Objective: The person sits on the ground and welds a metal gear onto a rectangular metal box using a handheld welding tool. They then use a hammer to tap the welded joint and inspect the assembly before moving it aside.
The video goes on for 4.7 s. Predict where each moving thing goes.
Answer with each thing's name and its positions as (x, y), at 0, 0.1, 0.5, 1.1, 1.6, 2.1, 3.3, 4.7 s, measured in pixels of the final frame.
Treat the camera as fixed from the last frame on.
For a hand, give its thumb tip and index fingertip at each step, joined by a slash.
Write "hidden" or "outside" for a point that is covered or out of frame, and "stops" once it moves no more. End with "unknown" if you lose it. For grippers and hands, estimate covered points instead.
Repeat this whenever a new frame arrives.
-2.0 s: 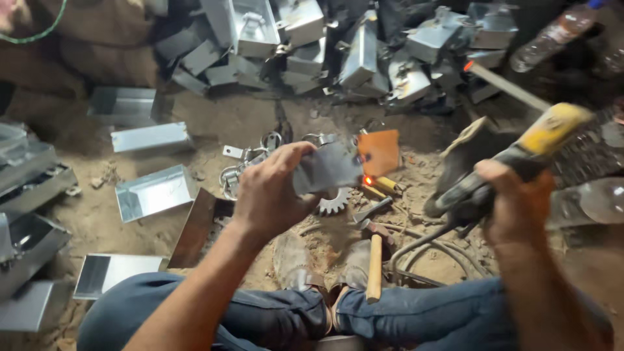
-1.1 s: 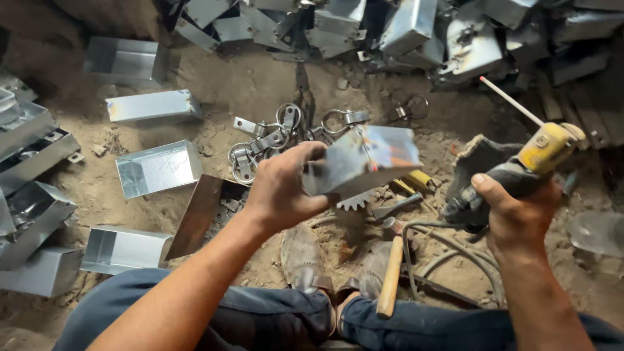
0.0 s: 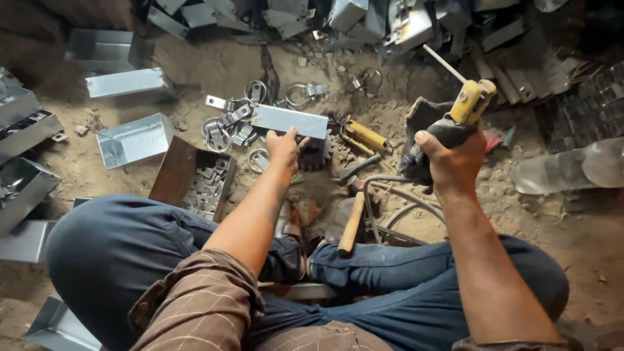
rectangular sheet-metal box: (291, 125) (291, 126) (292, 134) (278, 128) (276, 131) (277, 132) (293, 138) (298, 144)
yellow welding electrode holder with dark wrapped grip: (454, 125) (451, 124) (423, 129) (407, 165) (394, 173) stops
hammer with wooden handle: (354, 214) (354, 214) (354, 214) (354, 214) (354, 214) (353, 216) (304, 194) (311, 219)
left hand: (294, 129)/(288, 126) (294, 130)/(289, 128) (294, 135)/(293, 138) (308, 110)/(300, 112) (307, 112)/(302, 118) (307, 111)/(303, 118) (313, 117)/(305, 128) (314, 124)/(307, 130)
right hand: (418, 134)/(443, 117) (416, 134)/(441, 116) (395, 145)/(421, 124) (400, 184)/(415, 161) (366, 184)/(383, 171) (344, 203)/(344, 211) (297, 215)/(308, 207) (305, 220)/(306, 229)

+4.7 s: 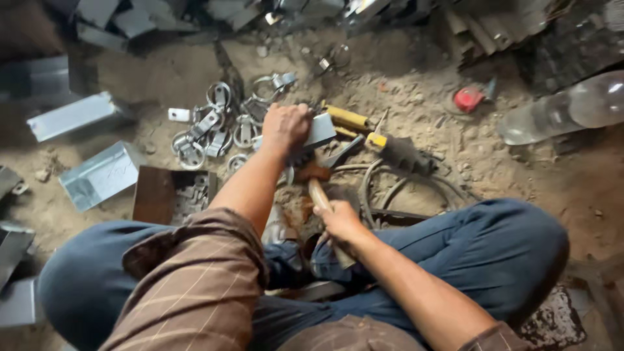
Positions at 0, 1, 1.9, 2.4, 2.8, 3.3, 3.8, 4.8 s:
rectangular sheet-metal box: (294, 136) (285, 134) (285, 133) (283, 137) (284, 138) (275, 138) (280, 135) (283, 135)
hammer with wooden handle: (325, 208) (353, 146) (348, 145) (391, 135) (355, 155) (345, 159) (356, 130) (348, 142)
left hand: (306, 113)/(300, 120) (301, 133)/(303, 113) (302, 132)/(304, 118) (299, 133)/(300, 117) (301, 130)/(299, 123) (300, 132)/(299, 128) (301, 131)/(300, 126) (306, 136)/(304, 127)
right hand: (317, 210)/(320, 217) (354, 149)/(350, 170) (342, 138)/(345, 163) (411, 118)/(383, 140) (360, 131)/(350, 161) (346, 142)/(337, 167) (344, 137)/(351, 150) (339, 147)/(344, 155)

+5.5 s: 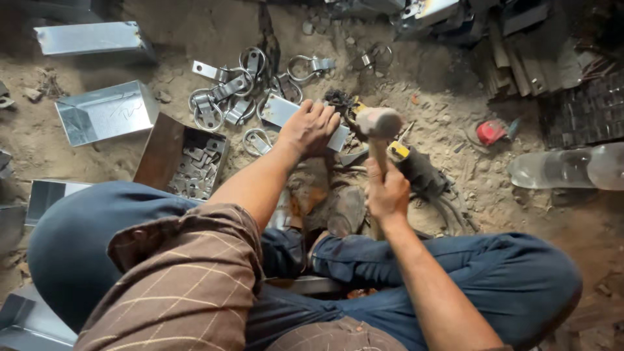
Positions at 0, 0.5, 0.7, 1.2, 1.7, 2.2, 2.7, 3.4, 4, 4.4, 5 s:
rectangular sheet-metal box: (306, 124) (307, 125) (308, 133) (306, 135) (306, 129) (306, 118) (305, 119) (308, 123) (338, 121) stops
hammer with wooden handle: (378, 161) (379, 157) (386, 154) (401, 154) (409, 154) (360, 168) (372, 151) (390, 151) (402, 159) (389, 175) (382, 182)
left hand: (326, 132)/(328, 122) (331, 123)/(331, 118) (331, 114)/(329, 119) (333, 137)/(333, 126) (317, 132)/(323, 128) (323, 112)/(323, 111) (321, 114)/(323, 112) (323, 124)/(328, 112) (333, 153)/(337, 141) (331, 158)/(337, 144) (328, 153)/(337, 145)
right hand: (369, 163)/(367, 172) (372, 154)/(368, 174) (379, 151)/(373, 172) (397, 149)/(388, 169) (406, 150)/(395, 172) (354, 162)/(355, 184) (367, 149)/(363, 168) (388, 141)/(380, 161) (397, 162)/(392, 183) (382, 175)/(378, 188) (371, 180)/(372, 194)

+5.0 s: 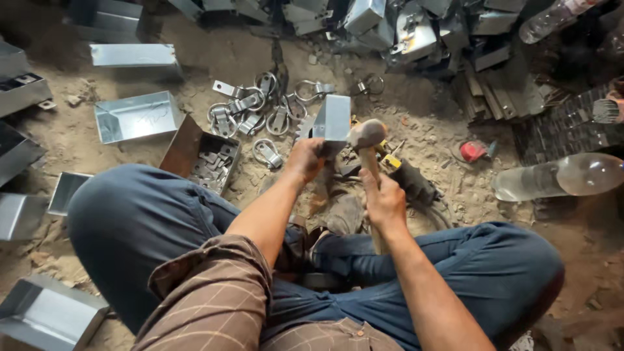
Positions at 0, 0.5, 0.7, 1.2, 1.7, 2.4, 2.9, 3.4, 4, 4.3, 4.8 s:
rectangular sheet-metal box: (332, 124) (303, 128) (301, 130) (300, 132) (295, 130) (333, 117) (328, 115) (329, 116) (331, 121) (320, 136) (310, 137)
hammer with wooden handle: (371, 173) (386, 165) (379, 164) (357, 163) (369, 166) (395, 149) (371, 156) (379, 153) (369, 181) (342, 202) (326, 218)
left hand: (324, 151)/(332, 144) (314, 149)/(311, 152) (306, 160)/(314, 133) (305, 163)/(314, 113) (303, 126)/(311, 110) (333, 145)/(316, 96) (333, 145)/(314, 97) (334, 146)/(315, 97) (330, 147)/(316, 100) (327, 143)/(328, 110) (317, 145)/(324, 134)
right hand: (362, 170)/(362, 186) (381, 160)/(375, 179) (375, 162)/(369, 180) (351, 164)/(356, 182) (367, 165)/(374, 177) (396, 148)/(384, 169) (369, 154)/(368, 165) (376, 150)/(373, 172) (360, 179)/(358, 190) (342, 219)/(345, 218) (326, 229)/(333, 224)

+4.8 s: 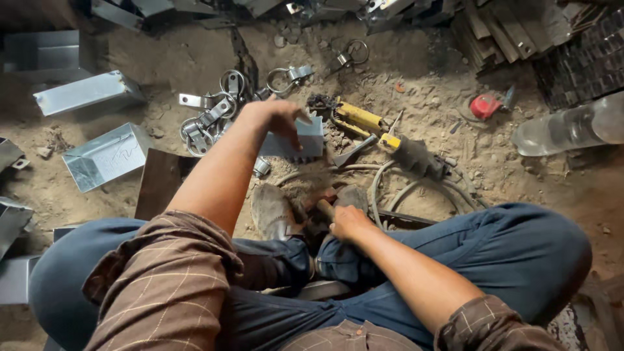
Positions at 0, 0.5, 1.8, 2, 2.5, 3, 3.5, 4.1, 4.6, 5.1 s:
rectangular sheet-metal box: (290, 137) (280, 114) (293, 125) stops
yellow welding electrode holder with dark wrapped grip: (410, 154) (410, 154) (400, 151) (397, 149) (423, 94) (370, 157) (371, 163) stops
left hand: (298, 144)/(305, 130) (293, 108)/(297, 103) (289, 133)/(301, 112) (291, 131)/(302, 113) (289, 136)/(293, 115) (291, 139)/(298, 111) (290, 140)/(297, 114) stops
right hand: (330, 226)/(338, 218) (319, 204)/(327, 194) (399, 164)/(402, 148) (400, 160)/(400, 150) (419, 101)/(415, 90) (338, 167)/(347, 165) (339, 177)/(351, 168) (336, 178)/(346, 171) (337, 176)/(346, 170) (338, 176)/(350, 166)

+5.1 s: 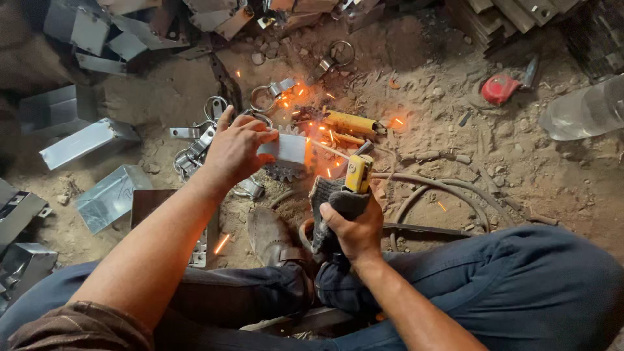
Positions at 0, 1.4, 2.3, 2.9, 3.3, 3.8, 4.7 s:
yellow welding electrode holder with dark wrapped grip: (350, 198) (345, 200) (337, 202) (361, 195) (349, 194) stops
right hand: (327, 206)/(342, 191) (320, 210)/(334, 197) (315, 211)/(335, 199) (341, 201)/(346, 199) (322, 204)/(334, 195) (321, 208)/(331, 201) (324, 206)/(337, 201)

